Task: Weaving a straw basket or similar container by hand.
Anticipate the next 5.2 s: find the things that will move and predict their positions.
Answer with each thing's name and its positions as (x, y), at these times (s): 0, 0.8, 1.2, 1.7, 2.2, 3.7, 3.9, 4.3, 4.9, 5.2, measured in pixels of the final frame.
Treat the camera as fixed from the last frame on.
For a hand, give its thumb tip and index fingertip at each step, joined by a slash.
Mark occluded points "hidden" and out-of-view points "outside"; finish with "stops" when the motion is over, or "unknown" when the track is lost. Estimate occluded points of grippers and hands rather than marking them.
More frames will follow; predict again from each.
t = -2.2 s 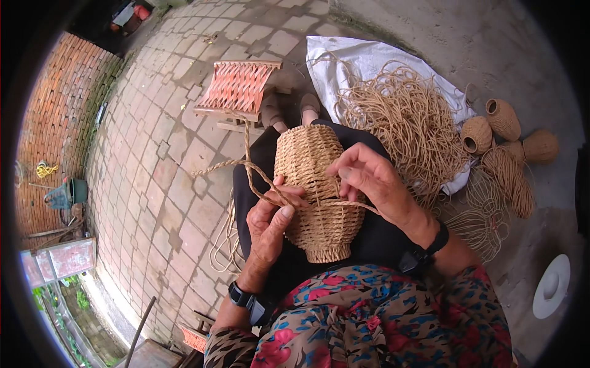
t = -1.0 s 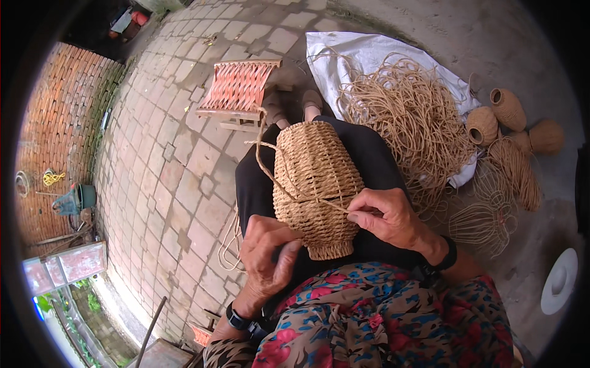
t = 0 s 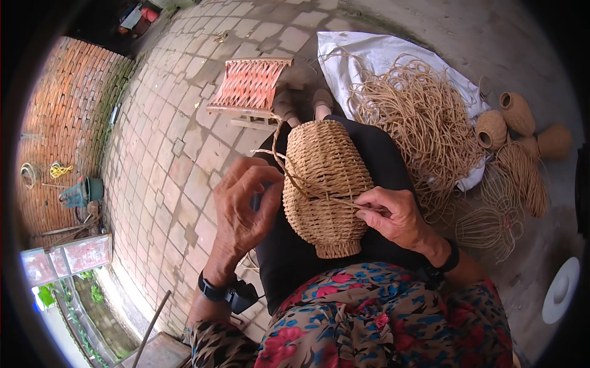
large woven straw basket: (327, 188) (330, 187) (332, 187) (329, 188) (333, 188) (318, 193) stops
left hand: (277, 186)/(276, 177) (299, 201)/(305, 192) (293, 190)/(297, 185) (305, 203)/(310, 198) (308, 202)/(310, 197) (292, 236)/(306, 232) (304, 231)/(313, 226) (316, 205)/(317, 185) (289, 187)/(304, 187) (309, 193)/(309, 181)
right hand: (359, 216)/(359, 204) (359, 218)/(364, 212) (360, 216)/(364, 211) (363, 212)/(366, 204) (367, 249)/(367, 241) (321, 190)/(326, 183) (324, 187)/(327, 184) (330, 182)/(330, 176) (320, 210)/(326, 196) (304, 196)/(315, 186)

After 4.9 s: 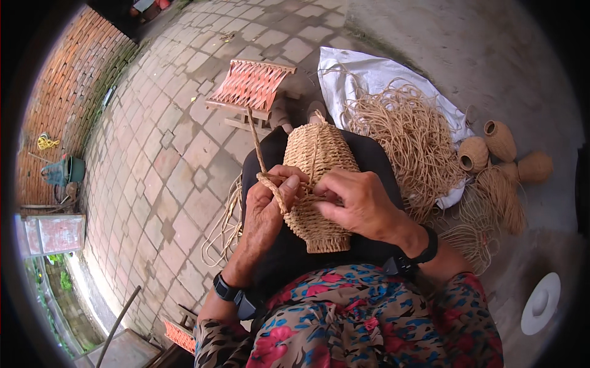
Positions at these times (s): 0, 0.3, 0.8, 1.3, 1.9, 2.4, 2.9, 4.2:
left hand: (294, 175)/(305, 179) (312, 182)/(310, 173) (261, 167)/(280, 184) (266, 177)/(276, 201) (271, 205)/(280, 223) (327, 267)/(316, 239) (305, 283)/(308, 256) (319, 194)/(316, 185)
right hand: (317, 203)/(324, 189) (302, 189)/(313, 181) (383, 147)/(367, 170) (368, 206)/(365, 218) (369, 227)/(358, 234) (367, 165)/(371, 171) (353, 179)/(351, 175) (338, 180)/(340, 176)

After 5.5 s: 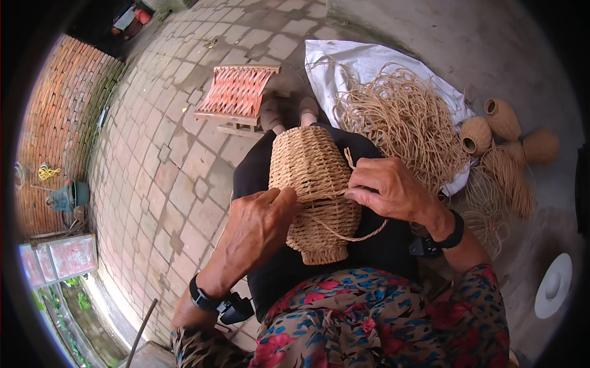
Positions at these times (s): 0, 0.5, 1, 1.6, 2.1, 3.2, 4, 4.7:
large woven straw basket: (315, 194) (320, 193) (319, 193) (325, 182) (322, 179) (325, 192) (324, 185) (314, 189)
left hand: (288, 207)/(283, 207) (288, 212)/(272, 216) (350, 187)/(338, 198) (304, 202)/(299, 217) (297, 209)/(300, 216) (300, 194)/(302, 196) (285, 212)/(287, 212) (297, 195)/(298, 193)
right hand: (351, 196)/(357, 189) (379, 165)/(381, 180) (359, 135)/(358, 159) (362, 136)/(374, 163) (366, 142)/(375, 167) (368, 140)/(374, 166) (335, 153)/(343, 183) (358, 164)/(363, 194)

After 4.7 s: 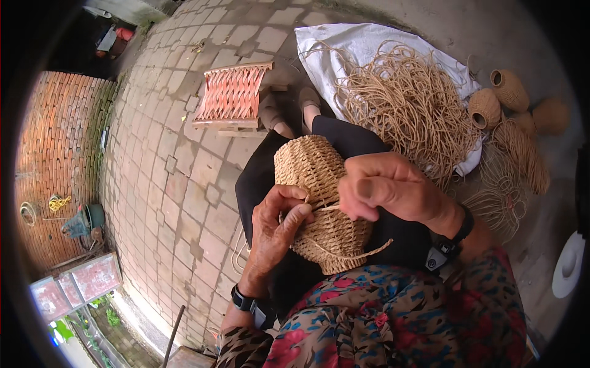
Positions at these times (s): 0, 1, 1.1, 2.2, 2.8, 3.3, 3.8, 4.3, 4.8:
large woven straw basket: (322, 202) (322, 209) (322, 209) (324, 211) (323, 210) (321, 208) (318, 211) (318, 208) (310, 202)
left hand: (306, 204)/(308, 202) (305, 213)/(305, 207) (306, 213)/(306, 207) (298, 206)/(299, 197) (300, 202)/(297, 200) (296, 216)/(288, 222) (286, 221)/(280, 215) (266, 232)/(289, 225) (270, 221)/(283, 247)
right hand: (363, 185)/(373, 208) (316, 206)/(314, 197) (316, 207)/(314, 198) (313, 198)/(303, 194) (312, 192)/(306, 189) (322, 189)/(332, 180) (313, 174)/(320, 172) (322, 192)/(324, 187) (303, 204)/(313, 195)

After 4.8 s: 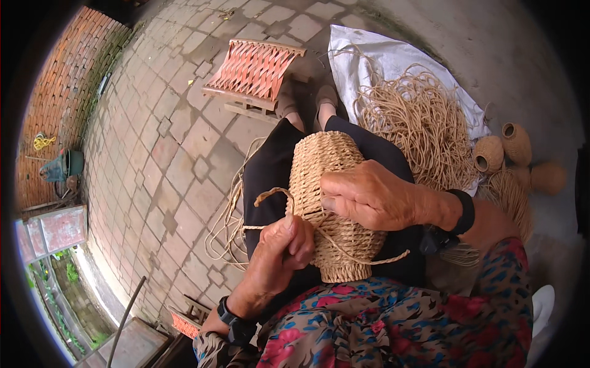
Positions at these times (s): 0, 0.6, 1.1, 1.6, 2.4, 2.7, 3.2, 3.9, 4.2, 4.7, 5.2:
large woven straw basket: (336, 206) (336, 211) (338, 198) (340, 188) (338, 186) (346, 214) (342, 257) (346, 226) (347, 228) (341, 213) (335, 214)
left hand: (287, 217)/(293, 248) (295, 235)/(288, 214) (282, 234)/(275, 229) (279, 245)/(285, 215) (258, 168)/(275, 166) (265, 231)/(272, 206) (250, 259)/(257, 227) (261, 233)/(255, 203) (259, 240)/(252, 217) (298, 240)/(284, 210) (299, 249)/(286, 222)
right hand: (331, 207)/(340, 200) (341, 180)/(354, 190) (325, 132)/(323, 126) (407, 135)/(406, 134) (320, 207)/(337, 123) (416, 160)/(402, 133) (406, 254)/(406, 220) (443, 184)/(420, 167) (425, 219)/(420, 183) (359, 123)/(361, 129) (345, 153)/(351, 133)

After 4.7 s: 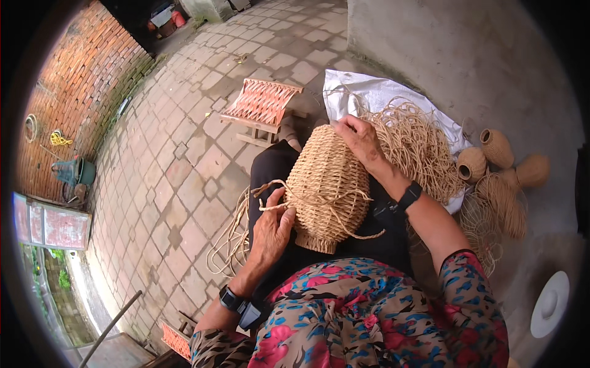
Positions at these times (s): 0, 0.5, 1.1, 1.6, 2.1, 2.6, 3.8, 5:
large woven straw basket: (327, 189) (322, 184) (323, 179) (324, 177) (322, 181) (320, 184) (317, 178) (324, 183)
left hand: (293, 207)/(283, 187) (294, 222)/(284, 197) (316, 206)/(315, 192) (307, 197)/(302, 195) (307, 185)/(305, 174) (298, 194)/(290, 199) (267, 160)/(266, 167) (296, 182)/(294, 185)
right hand: (336, 121)/(339, 129) (324, 133)/(329, 124) (355, 166)/(357, 171) (360, 168)/(356, 170) (354, 158)/(348, 163) (363, 174)/(359, 174) (315, 187)/(314, 179) (395, 164)/(396, 177)

